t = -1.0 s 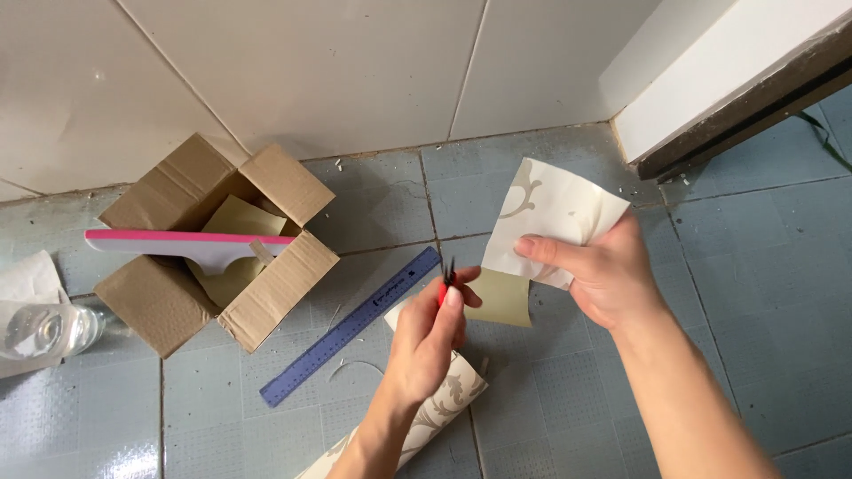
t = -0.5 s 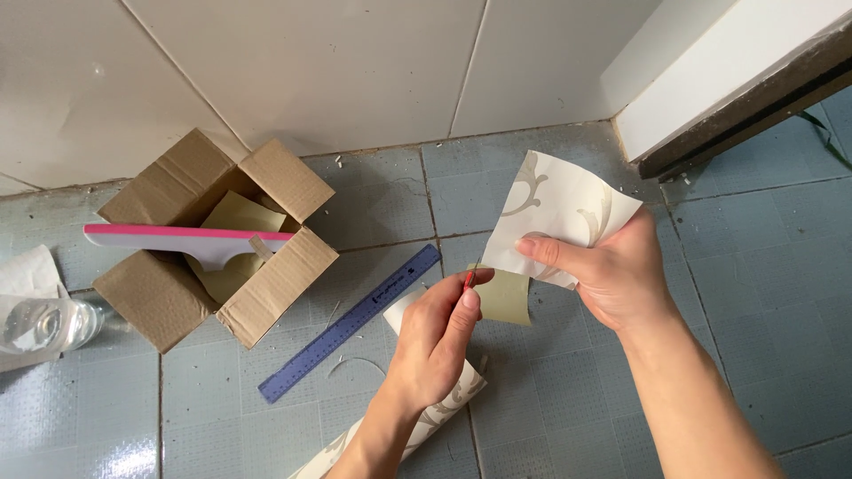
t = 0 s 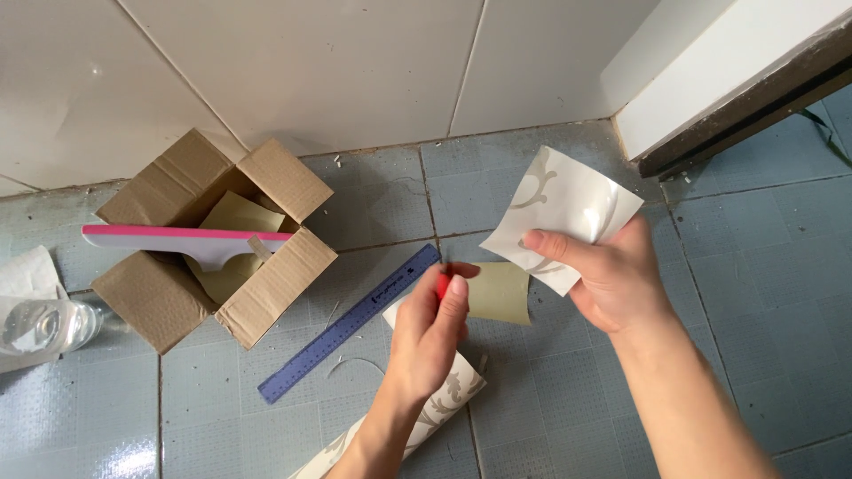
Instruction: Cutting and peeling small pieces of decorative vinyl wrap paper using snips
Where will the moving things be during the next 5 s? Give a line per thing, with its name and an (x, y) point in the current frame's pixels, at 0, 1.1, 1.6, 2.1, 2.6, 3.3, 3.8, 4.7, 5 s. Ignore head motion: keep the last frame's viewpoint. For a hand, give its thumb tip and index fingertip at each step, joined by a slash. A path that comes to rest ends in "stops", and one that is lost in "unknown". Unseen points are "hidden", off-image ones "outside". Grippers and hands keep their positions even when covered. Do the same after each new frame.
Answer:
red-handled snips: (443, 281) (466, 313) (462, 283) (490, 276) (512, 293) (512, 283) (518, 283) stops
square piece of white patterned vinyl: (562, 218) (507, 323) (559, 335) (565, 310) (576, 310) (574, 295) (569, 312) (561, 310) (559, 310)
left hand: (461, 279)/(478, 276) (503, 298)/(508, 310) (480, 294)/(485, 253) (485, 288)/(490, 264) (522, 305)/(515, 254) (512, 302)/(499, 240) (519, 303)/(509, 245) (513, 295)/(514, 251) (514, 295)/(514, 249)
right hand: (525, 240)/(542, 186) (517, 325)/(480, 261) (544, 278)/(563, 272) (559, 254)/(594, 242) (577, 251)/(597, 211) (570, 259)/(590, 218) (559, 257)/(579, 224) (549, 264)/(574, 229) (544, 266)/(567, 235)

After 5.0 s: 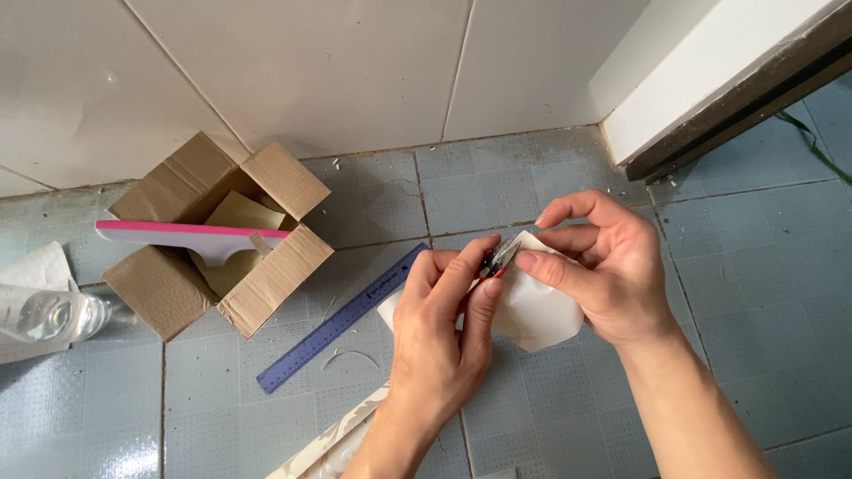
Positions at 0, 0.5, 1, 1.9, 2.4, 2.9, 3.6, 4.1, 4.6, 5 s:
red-handled snips: (495, 266) (497, 264) (499, 259) (439, 291) (430, 302) (534, 366) (417, 279) (427, 295) (428, 287) (420, 280)
square piece of white patterned vinyl: (537, 298) (534, 300) (529, 298) (546, 273) (472, 237) (526, 249) (565, 299) (535, 302) (528, 279) (556, 271)
left hand: (492, 281)/(494, 240) (492, 278)/(499, 242) (494, 276)/(501, 239) (495, 290)/(460, 318) (473, 287)/(474, 285) (508, 324)/(545, 309) (434, 278)/(449, 250) (484, 273)/(477, 285) (483, 276)/(484, 278) (469, 271)/(475, 262)
right hand: (523, 257)/(544, 228) (518, 262)/(537, 233) (514, 263)/(533, 235) (562, 234)/(592, 211) (659, 169)/(548, 201) (529, 254)/(503, 216) (578, 270)/(551, 171) (555, 277)/(523, 196) (526, 272)/(533, 257) (555, 259)/(564, 243)

